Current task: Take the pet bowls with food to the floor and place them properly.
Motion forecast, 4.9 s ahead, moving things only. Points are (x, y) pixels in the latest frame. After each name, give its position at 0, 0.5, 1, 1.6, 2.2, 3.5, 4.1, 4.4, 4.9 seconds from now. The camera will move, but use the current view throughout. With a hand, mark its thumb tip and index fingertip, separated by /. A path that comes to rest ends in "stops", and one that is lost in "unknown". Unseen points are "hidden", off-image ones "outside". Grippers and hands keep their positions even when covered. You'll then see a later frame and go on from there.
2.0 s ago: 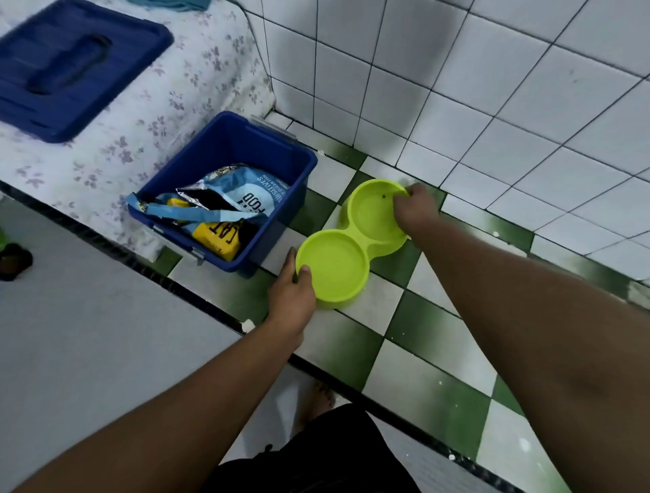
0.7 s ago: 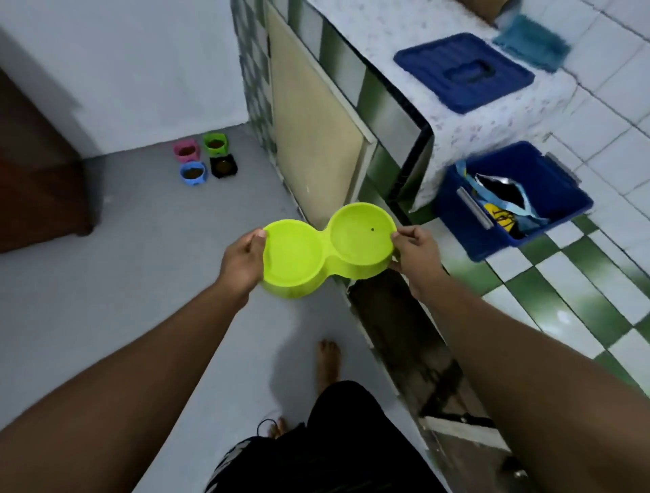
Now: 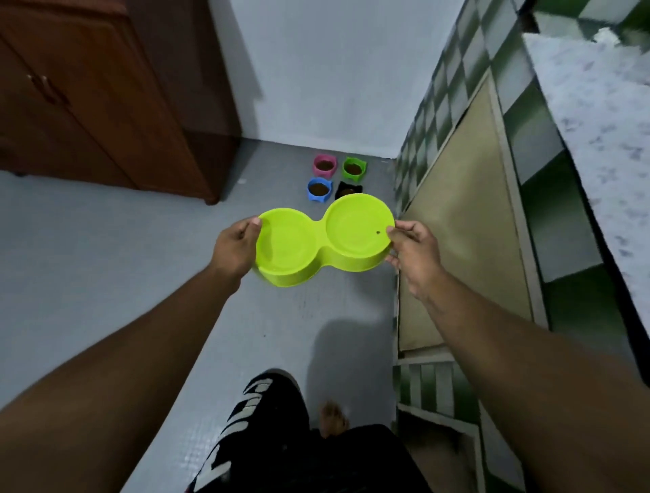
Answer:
lime green double pet bowl: (322, 239) (301, 180) (290, 166) (292, 186) (293, 188) (291, 179) stops
left hand: (258, 221)/(266, 226) (248, 143)/(255, 151) (250, 135)/(254, 141) (274, 179)/(272, 182) (278, 185)/(274, 188) (310, 133)/(306, 126) (362, 177)/(360, 168) (390, 214)/(389, 203) (423, 315)/(429, 305)
right hand: (388, 228)/(391, 228) (340, 148)/(341, 145) (314, 127)/(313, 124) (301, 156)/(300, 156) (301, 161)/(298, 160) (323, 127)/(326, 128) (384, 182)/(388, 181) (405, 216)/(409, 216) (457, 344)/(462, 339)

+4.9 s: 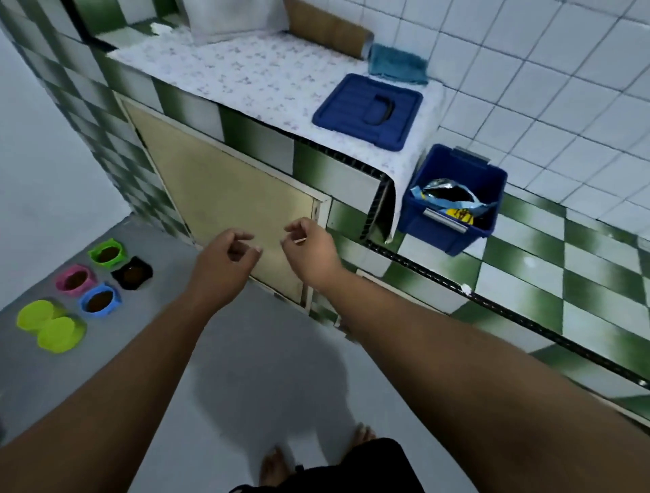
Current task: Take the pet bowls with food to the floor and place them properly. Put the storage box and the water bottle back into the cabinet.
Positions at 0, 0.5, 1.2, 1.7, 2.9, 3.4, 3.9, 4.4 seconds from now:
blue box lid with black handle: (368, 111) (368, 111) (368, 111) (364, 116) (456, 193) (446, 196) stops
left hand: (258, 245)/(255, 238) (379, 246)/(377, 239) (433, 176)/(426, 168) (342, 114)/(321, 98) (455, 181)/(445, 168) (444, 189)/(432, 175) (440, 194)/(424, 178) (414, 220)/(432, 183)
right hand: (287, 237)/(287, 232) (404, 242)/(403, 238) (465, 170)/(464, 167) (404, 98)/(417, 96) (502, 184)/(507, 173) (493, 185)/(501, 172) (484, 185)/(504, 166) (474, 167)/(476, 162)

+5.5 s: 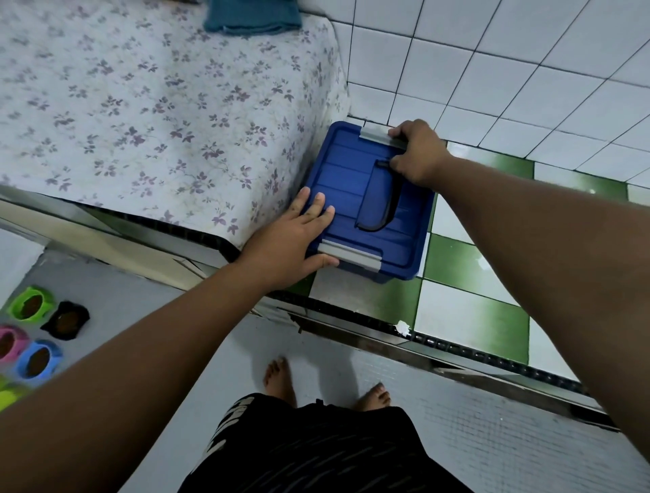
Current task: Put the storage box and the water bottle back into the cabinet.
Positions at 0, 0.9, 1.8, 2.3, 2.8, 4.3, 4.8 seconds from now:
blue storage box: (370, 215) (407, 258) (347, 426) (354, 322) (353, 312) (359, 322) (359, 322)
blue box lid with black handle: (373, 199) (417, 245) (347, 431) (355, 320) (354, 308) (362, 314) (362, 314)
left hand: (337, 255)/(333, 201) (398, 275)/(353, 206) (321, 485)/(314, 394) (346, 340)/(335, 303) (345, 327)/(337, 291) (536, 418)/(524, 359) outside
right hand: (391, 162)/(393, 137) (453, 265)/(486, 233) (350, 491)/(408, 427) (360, 345)/(390, 313) (355, 330)/(380, 304) (563, 421)/(621, 381) outside

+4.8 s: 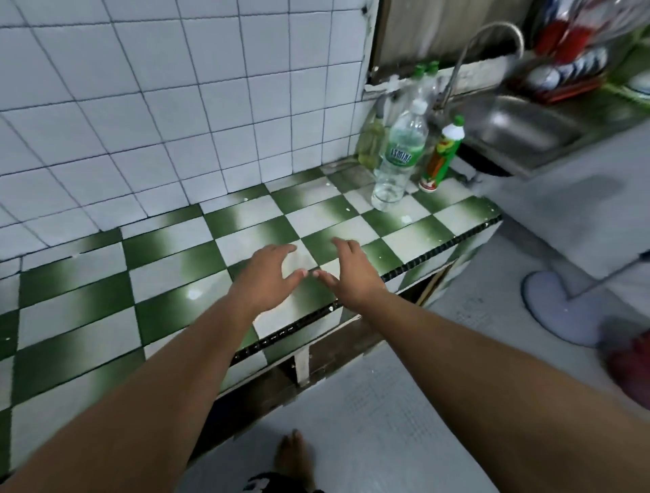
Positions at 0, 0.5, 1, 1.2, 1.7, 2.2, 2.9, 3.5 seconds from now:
clear water bottle with green label and white cap: (400, 156) (400, 156) (400, 153) (395, 159) (385, 176) (307, 299) (266, 440) (253, 368)
left hand: (305, 269)/(293, 246) (355, 223)/(344, 209) (395, 189)/(371, 177) (402, 179)/(388, 168) (395, 201)/(383, 193) (325, 339)/(312, 318) (283, 461)/(268, 437) (264, 383)/(253, 371)
right hand: (314, 270)/(334, 238) (363, 223)/(379, 201) (403, 124)/(420, 126) (401, 120)/(409, 123) (397, 129)/(395, 134) (301, 269)/(304, 261) (253, 435)/(256, 408) (247, 368)/(250, 358)

